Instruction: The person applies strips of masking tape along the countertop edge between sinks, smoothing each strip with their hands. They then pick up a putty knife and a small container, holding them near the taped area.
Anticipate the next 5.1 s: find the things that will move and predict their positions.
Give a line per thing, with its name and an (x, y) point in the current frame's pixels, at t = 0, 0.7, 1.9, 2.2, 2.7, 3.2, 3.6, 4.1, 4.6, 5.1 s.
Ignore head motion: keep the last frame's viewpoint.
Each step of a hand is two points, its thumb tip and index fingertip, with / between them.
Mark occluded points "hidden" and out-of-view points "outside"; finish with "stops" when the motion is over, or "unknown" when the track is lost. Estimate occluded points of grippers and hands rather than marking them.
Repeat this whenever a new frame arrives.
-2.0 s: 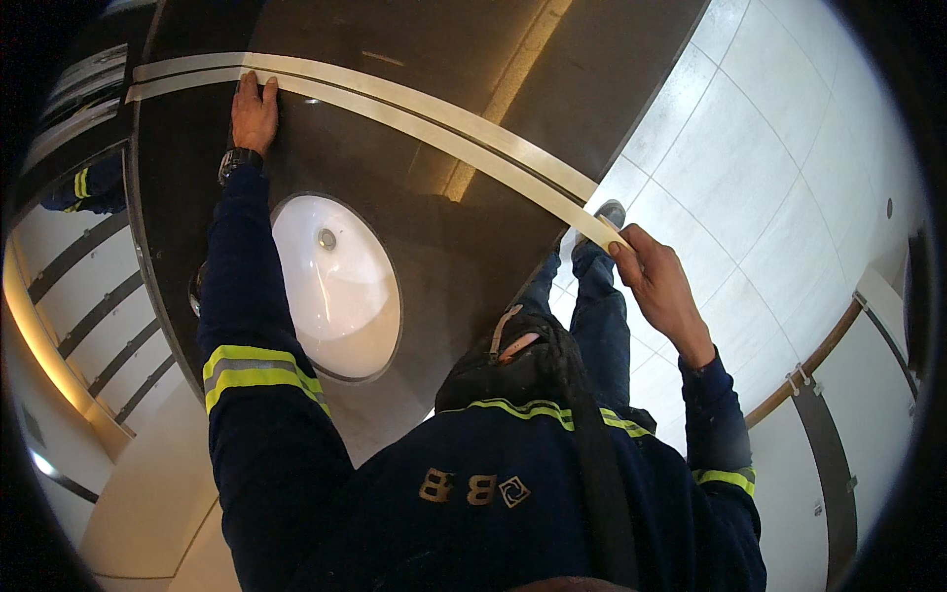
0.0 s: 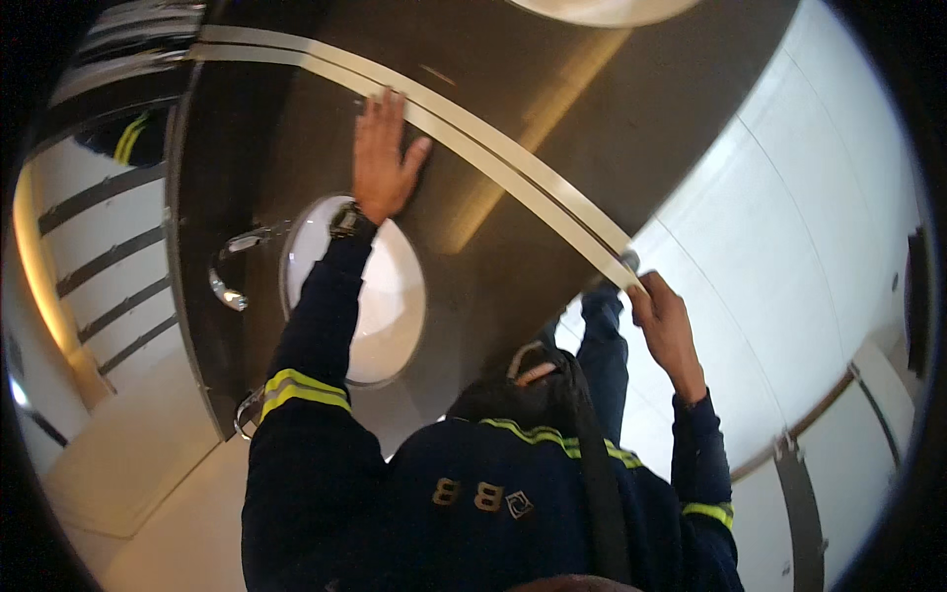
roll of masking tape: (635, 287) (639, 292) (640, 292) (640, 294) (641, 285) (632, 285) (639, 286) (628, 275) (620, 263) (614, 263)
right hand: (635, 287)/(637, 296) (634, 286)/(634, 295) (634, 285)/(635, 296) (634, 288)/(634, 299) (636, 282)/(636, 292) (629, 280)/(628, 286) (634, 280)/(635, 289) (626, 272)/(626, 271) (619, 269)/(617, 260) (615, 271)/(603, 238)

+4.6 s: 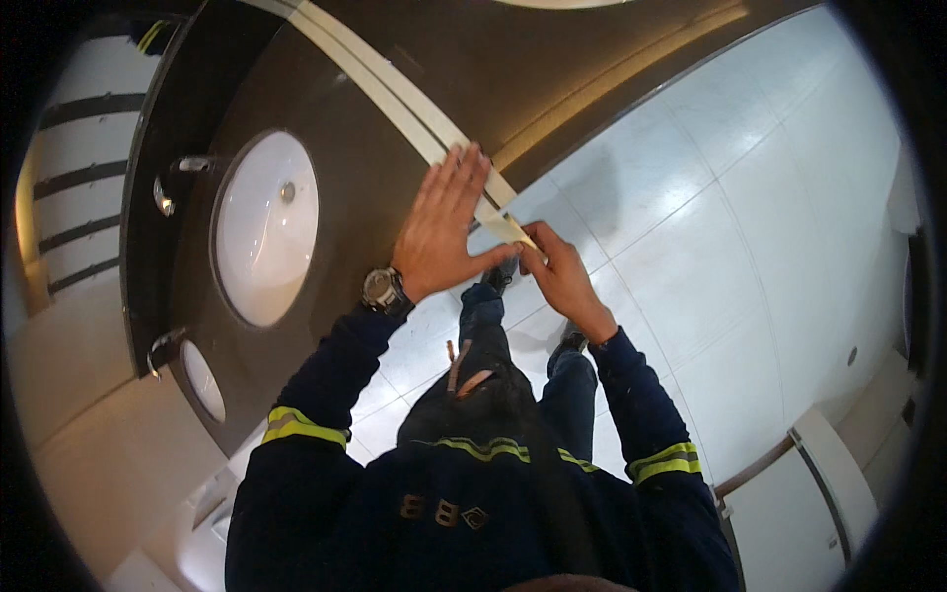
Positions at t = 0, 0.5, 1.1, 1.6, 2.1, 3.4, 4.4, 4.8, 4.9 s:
roll of masking tape: (522, 241) (514, 239) (501, 233) (517, 241) (531, 267) (543, 310) (545, 292) (525, 241) (520, 240)
left hand: (510, 243)/(481, 153) (480, 229)/(475, 151) (475, 200)/(458, 145) (474, 197)/(458, 148) (437, 154)/(429, 112) (423, 145)/(410, 105) (434, 150)/(411, 106) (486, 194)/(460, 157) (493, 210)/(475, 182)
right hand: (518, 245)/(521, 240) (514, 245)/(506, 212) (509, 231)/(493, 204) (522, 247)/(511, 217) (514, 252)/(500, 251) (538, 294)/(513, 296) (534, 269)/(514, 275) (510, 221)/(497, 228) (507, 218)/(493, 227)

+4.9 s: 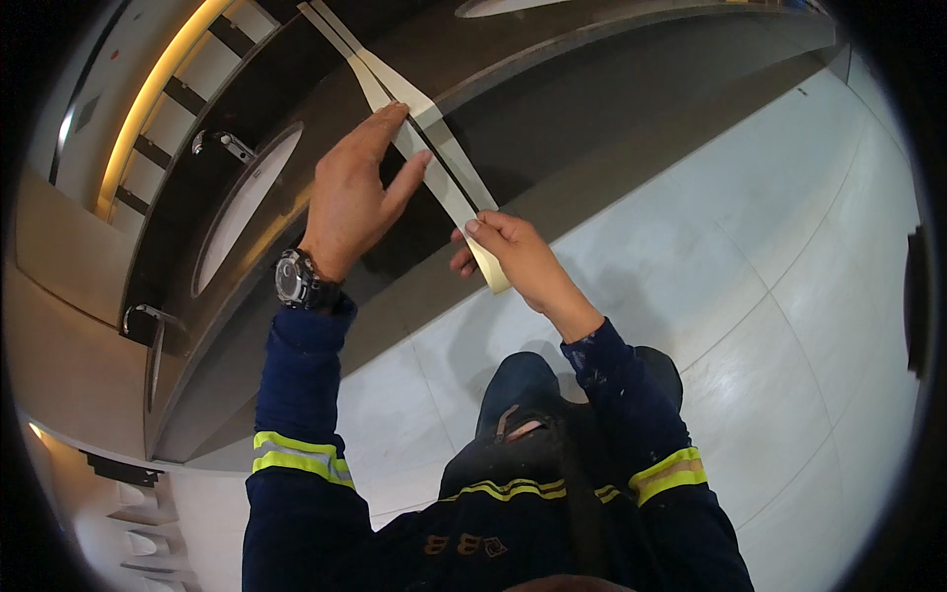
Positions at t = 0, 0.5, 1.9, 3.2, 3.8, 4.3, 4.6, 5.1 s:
roll of masking tape: (490, 266) (482, 260) (476, 240) (483, 246) (484, 252) (480, 260) stops
left hand: (423, 148)/(407, 111) (414, 143)/(400, 107) (388, 131)/(373, 108) (385, 132)/(368, 108) (393, 131)/(365, 118) (390, 131)/(366, 106) (399, 132)/(371, 116) (409, 136)/(380, 122)
right hand: (469, 220)/(455, 241) (462, 219)/(446, 234) (469, 262)/(477, 204) (481, 241)/(483, 226) (480, 243)/(476, 228) (476, 236)/(470, 242) (475, 235)/(471, 244) (477, 232)/(477, 247)

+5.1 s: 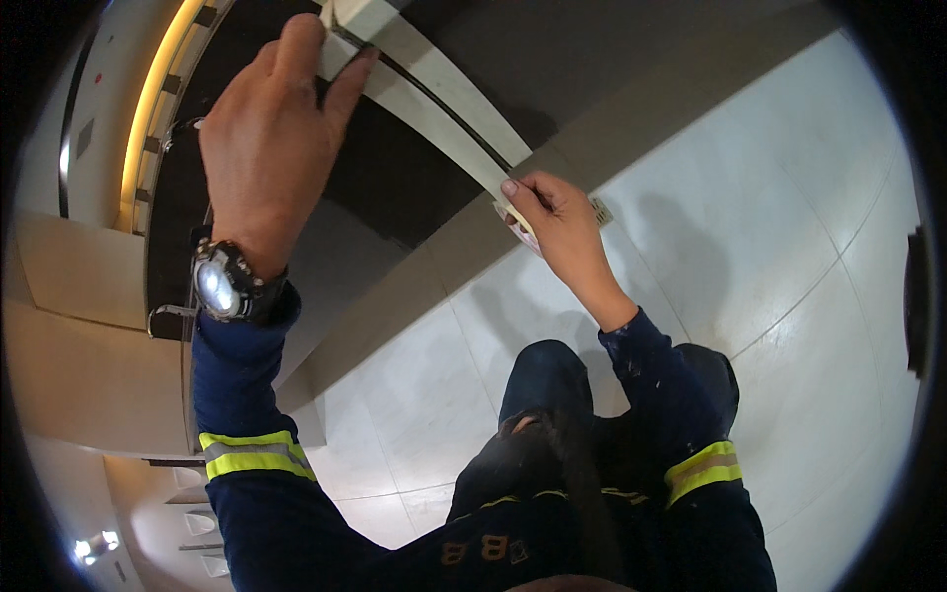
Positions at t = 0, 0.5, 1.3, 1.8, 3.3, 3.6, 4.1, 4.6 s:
roll of masking tape: (516, 222) (519, 221) (515, 215) (515, 217) (510, 211) (510, 213) (500, 220) (519, 247)
left hand: (368, 64)/(317, 55) (360, 66)/(322, 46) (380, 87)/(314, 53) (408, 196)/(414, 127) (441, 219)/(471, 151) (436, 221)/(494, 177) (425, 210)/(502, 178) (440, 211)/(476, 167)
right hand: (503, 186)/(507, 204) (504, 184)/(511, 202) (499, 181)/(509, 201) (499, 179)/(505, 196) (497, 179)/(502, 190) (499, 180)/(493, 184) (495, 172)/(483, 180) (525, 210)/(521, 198)

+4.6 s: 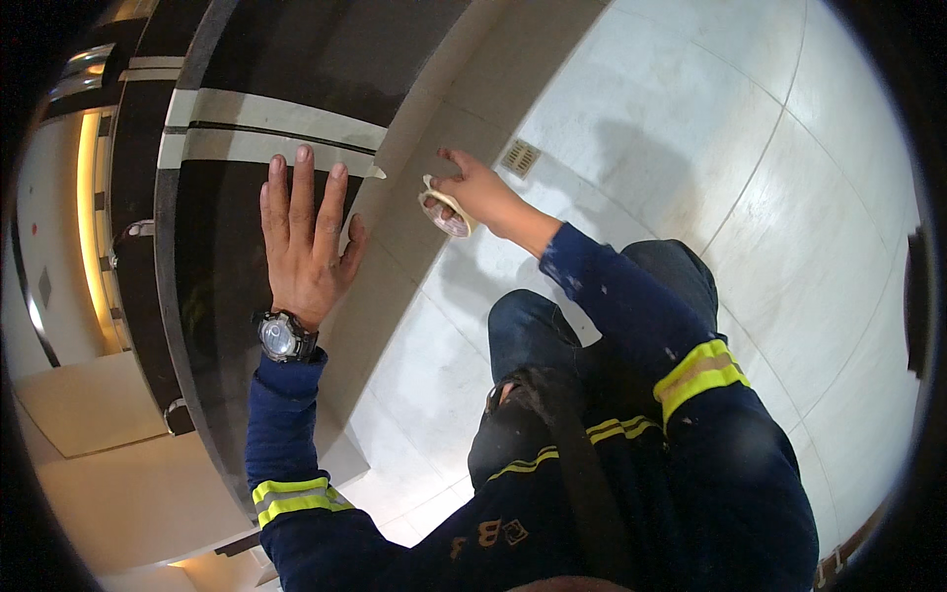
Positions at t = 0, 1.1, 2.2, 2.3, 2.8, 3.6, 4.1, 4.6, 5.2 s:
roll of masking tape: (445, 213) (505, 272) outside stops
left hand: (346, 212)/(346, 162) (384, 243)/(374, 179) (250, 62)/(239, 73) (242, 54)/(233, 67) (215, 68)/(222, 65) (166, 82)/(165, 74) (643, 195)/(629, 188) (794, 61)/(785, 97) unknown
right hand: (436, 177)/(431, 168) (538, 292)/(459, 250) (827, 532)/(858, 489) (815, 536)/(843, 500) (845, 400)/(859, 338) (815, 498)/(830, 475) unknown

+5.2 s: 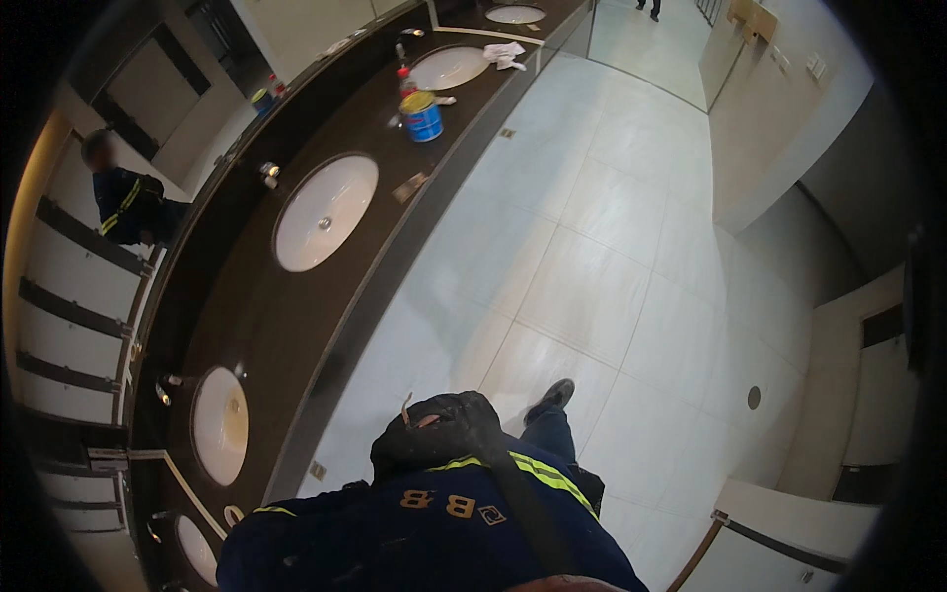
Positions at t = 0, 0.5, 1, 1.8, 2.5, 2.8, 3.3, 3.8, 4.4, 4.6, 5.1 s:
wide putty knife: hidden hidden (531, 22) (531, 22) (531, 22) (533, 21) (541, 25) (503, 59) (469, 55) (452, 37) (389, 208)
round metal can lid: (417, 102) (417, 102) (417, 102) (417, 102) (417, 102) (417, 102) (416, 107) (408, 108) (404, 161) stops
left hand: (382, 469)/(383, 475) (444, 413)/(445, 421) (458, 328)/(459, 338) (537, 259)/(538, 269) (649, 253)/(646, 260) (628, 225)/(619, 236) (429, 114)/(392, 111) (413, 106)/(391, 122) (376, 163)/(382, 174) (385, 162)/(372, 182) (399, 188)/(390, 193)
right hand: (589, 485)/(594, 479) (651, 367)/(652, 364) (655, 318)/(656, 318) (581, 77)/(580, 77) (527, 52)/(527, 40) (529, 40)/(530, 28) (544, 43)/(546, 44) (519, 98)/(509, 94) (490, 94)/(492, 95) (479, 81)/(476, 83) (423, 174)/(414, 177)

